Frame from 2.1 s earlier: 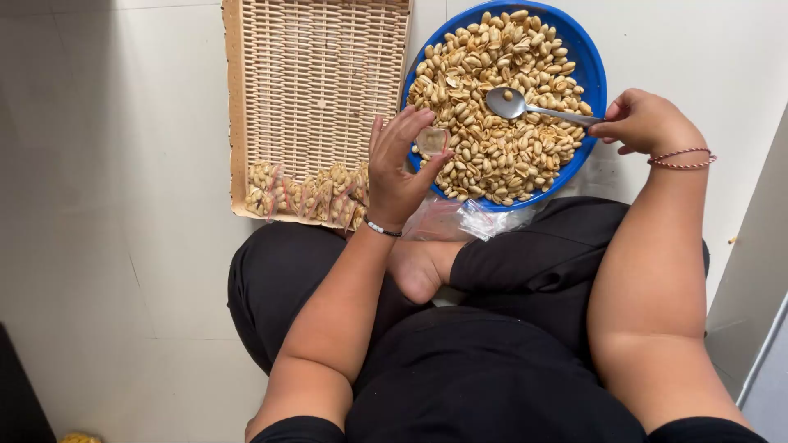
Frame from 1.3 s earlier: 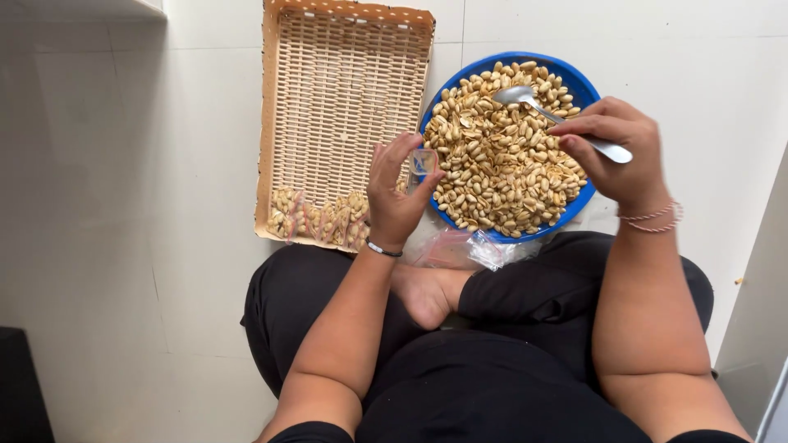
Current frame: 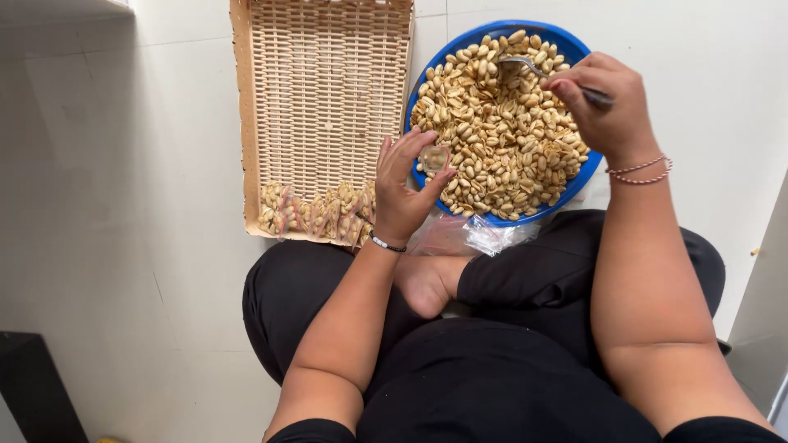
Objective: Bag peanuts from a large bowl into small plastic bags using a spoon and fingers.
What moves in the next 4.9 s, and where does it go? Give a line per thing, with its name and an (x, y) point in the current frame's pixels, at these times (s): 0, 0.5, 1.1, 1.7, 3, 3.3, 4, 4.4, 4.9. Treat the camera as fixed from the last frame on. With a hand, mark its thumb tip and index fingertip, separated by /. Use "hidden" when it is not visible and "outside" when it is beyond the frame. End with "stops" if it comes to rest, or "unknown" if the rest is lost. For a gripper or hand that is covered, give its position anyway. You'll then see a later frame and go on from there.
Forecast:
metal spoon: (550, 79) (605, 89) (594, 86) (595, 95) (586, 137) (564, 151) (564, 91) (596, 84) (554, 136)
small clear zip bag: (433, 159) (447, 168) (446, 165) (459, 158) (490, 147) (488, 151) (481, 152) (476, 150) (474, 152)
left hand: (453, 171)/(435, 139) (466, 179)/(452, 147) (464, 177)/(451, 144) (471, 158)/(462, 134) (501, 157)/(491, 131) (502, 155)/(493, 134) (492, 160)/(483, 134) (484, 155)/(476, 124) (487, 154)/(476, 121)
right hand: (551, 82)/(547, 84) (649, 46)/(620, 85) (627, 41)/(590, 83) (650, 40)/(598, 86) (619, 113)/(585, 135) (581, 142)/(564, 156) (598, 53)/(568, 87) (665, 33)/(613, 73) (592, 113)/(562, 136)

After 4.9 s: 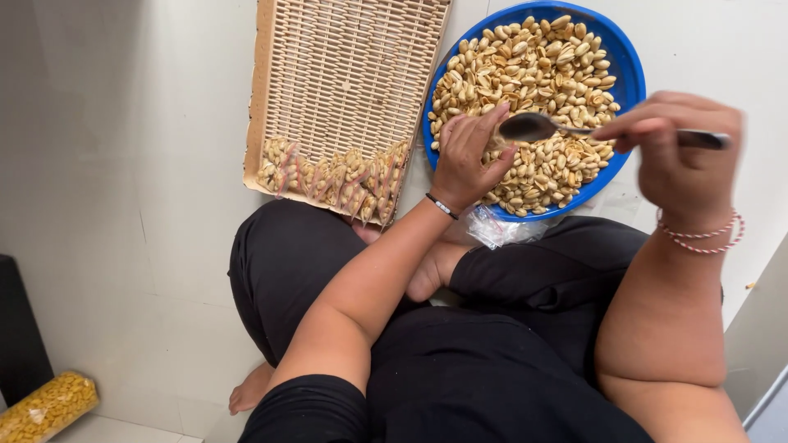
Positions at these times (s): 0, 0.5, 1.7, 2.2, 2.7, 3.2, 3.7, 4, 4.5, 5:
metal spoon: (597, 132) (610, 98) (590, 108) stops
small clear zip bag: (499, 139) (501, 143) (491, 157) (492, 150) (490, 154) (495, 151) (496, 138) (481, 141) stops
left hand: (511, 144)/(507, 107) (516, 153)/(499, 108) (487, 153)/(489, 142) (485, 142)/(482, 129) (483, 148)/(484, 144) (502, 160)/(496, 138) (487, 148)/(483, 127) (490, 151)/(476, 125) (482, 148)/(477, 129) (480, 142)/(476, 123)
right hand: (644, 113)/(600, 135) (681, 65)/(628, 82) (496, 152)/(497, 151) (505, 153)/(509, 150) (497, 157)/(499, 151) (507, 140)/(507, 135) (498, 158)/(503, 139) (480, 153)/(484, 147) (494, 158)/(495, 144) (507, 150)/(496, 133)

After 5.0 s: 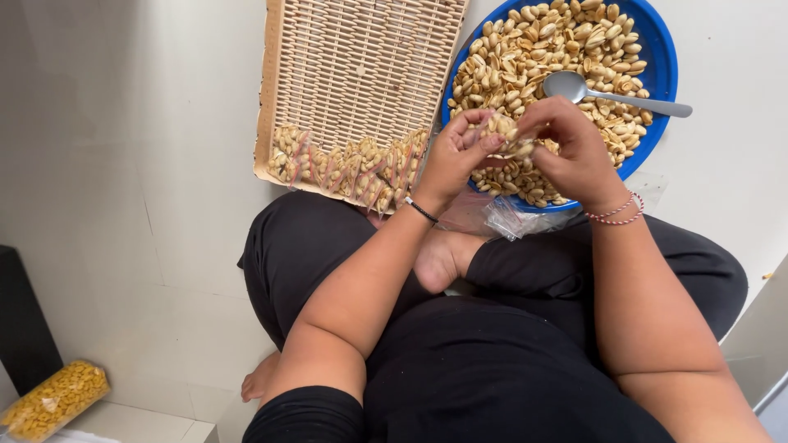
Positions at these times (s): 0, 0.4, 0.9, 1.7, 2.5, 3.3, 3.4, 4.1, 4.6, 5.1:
small clear zip bag: (506, 135) (513, 136) (524, 138) (412, 118) hidden hidden hidden (417, 127) stops
small clear zip bag: hidden hidden hidden hidden hidden (434, 136) (450, 123) (511, 130) (497, 151) (491, 144)
left hand: (501, 134)/(495, 114) (509, 142)/(503, 124) (509, 144)/(509, 137) (412, 120)/(407, 105) (439, 119)/(432, 115) (416, 137)/(406, 130) (431, 132)/(414, 124) (501, 144)/(496, 140) (489, 157)/(479, 163) (504, 167)/(491, 115)
right hand: (528, 143)/(519, 125) (522, 147)/(525, 129) (517, 147)/(526, 138) (547, 113)/(543, 102) (473, 191)/(472, 189) (459, 203)/(447, 183) (466, 183)/(449, 156) (494, 149)/(513, 158) (504, 140)/(516, 146) (516, 142)/(502, 141)

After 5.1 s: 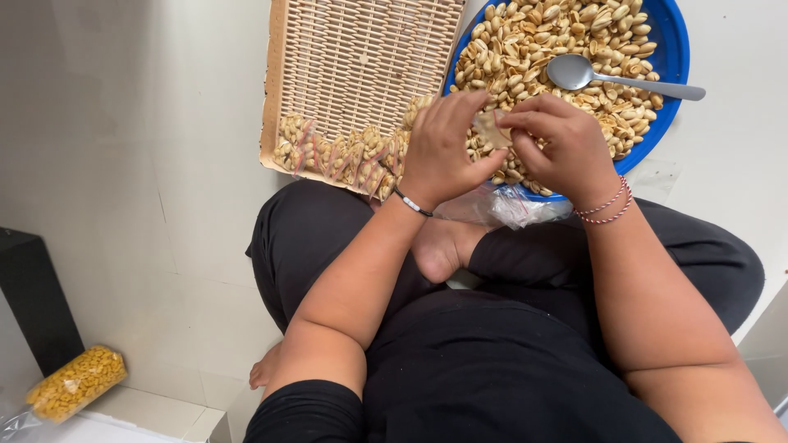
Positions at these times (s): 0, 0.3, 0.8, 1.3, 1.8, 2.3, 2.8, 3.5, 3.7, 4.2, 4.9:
metal spoon: (622, 81) (622, 81) (622, 81) (625, 87) (645, 60) (705, 78) (708, 100) (683, 78) (675, 75) (655, 71) (650, 74)
small clear zip bag: (491, 129) (496, 129) (494, 124) (480, 117) (494, 129) stops
left hand: (505, 152)/(491, 98) (506, 139)/(501, 94) (501, 139)/(501, 102) (492, 128)/(485, 85) (504, 140)/(503, 102) stops
right hand: (517, 127)/(502, 126) (510, 130)/(495, 125) (590, 87)/(587, 65) (685, 98)/(710, 85) (727, 42)/(736, 39) outside/(765, 57) (784, 28)/(741, 75) (768, 22)/(710, 55) (758, 22)/(701, 54) (722, 28)/(669, 55) (729, 25)/(676, 54)

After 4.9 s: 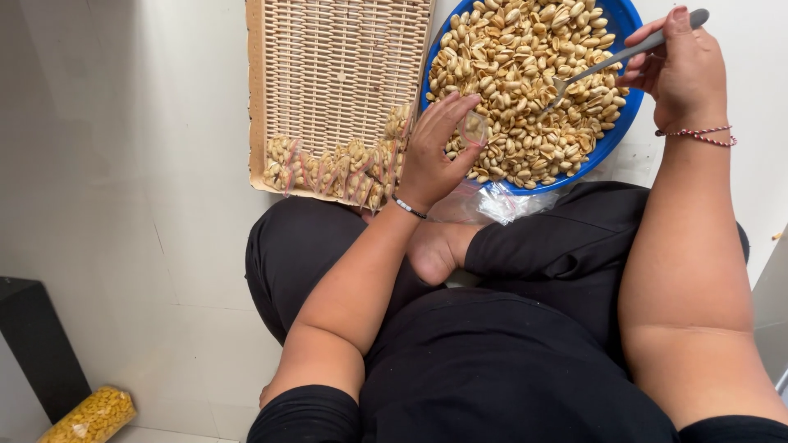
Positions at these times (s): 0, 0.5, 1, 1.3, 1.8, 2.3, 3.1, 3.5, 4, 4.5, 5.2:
metal spoon: (612, 60) (623, 53) (581, 71) (568, 84) (597, 97) (614, 97) (612, 110) (587, 110) (643, 38) (618, 52) (596, 58)
small clear zip bag: (473, 128) (474, 126) (472, 128) (481, 128) (525, 114) (525, 109) (522, 117) (518, 119) (472, 151) (475, 140) (479, 120)
left hand: (480, 138)/(477, 99) (479, 138)/(476, 101) (478, 135)/(476, 107) (488, 141)/(483, 108) (531, 134)/(525, 99) (534, 123)/(523, 91) (535, 122)/(524, 93) (529, 125)/(524, 94) (481, 158)/(478, 127) (486, 148)/(483, 118) (491, 129)/(477, 103)
right hand: (676, 6)/(632, 40) outside/(645, 29) (648, 14)/(600, 45) (616, 42)/(581, 71) (630, 65)/(598, 87) (656, 83)/(621, 90) (656, 108)/(619, 106) (608, 108)/(588, 108) outside/(662, 20) outside/(635, 30) outside/(632, 27)

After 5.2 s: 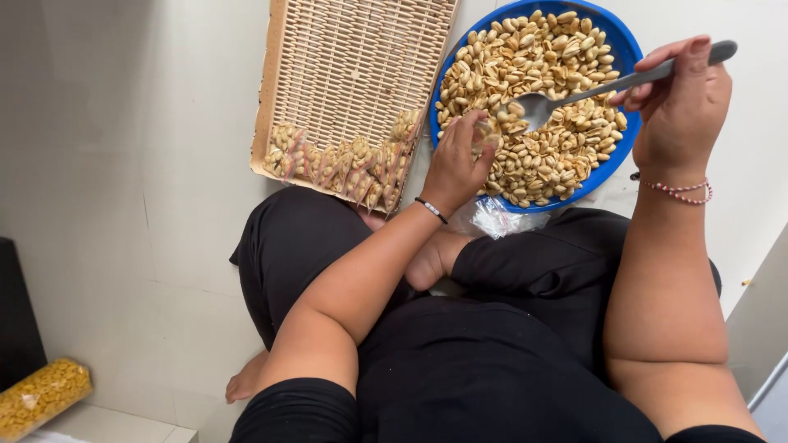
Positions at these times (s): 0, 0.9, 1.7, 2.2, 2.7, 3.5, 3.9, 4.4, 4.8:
metal spoon: (603, 89) (542, 144) (649, 90) (614, 85) (617, 92) (633, 83) (578, 122) stops
small clear zip bag: (485, 133) (487, 142) (488, 139) (491, 143) (491, 140) (486, 140) (484, 148) (497, 154) (506, 151)
left hand: (496, 143)/(485, 118) (501, 145)/(494, 117) (497, 147)/(493, 119) (498, 154)/(498, 119) (499, 153)/(493, 114) (497, 151)/(487, 121) (506, 161)/(485, 118) (509, 173)/(504, 123) (499, 146)/(501, 146)
right hand: (703, 41)/(639, 64) (568, 155)/(556, 146) (745, 71)/(694, 75) (680, 42)/(635, 66) (718, 50)/(665, 67) (735, 45)/(695, 63) (609, 103)/(628, 143) (505, 155)/(512, 152) (502, 159)/(509, 148)

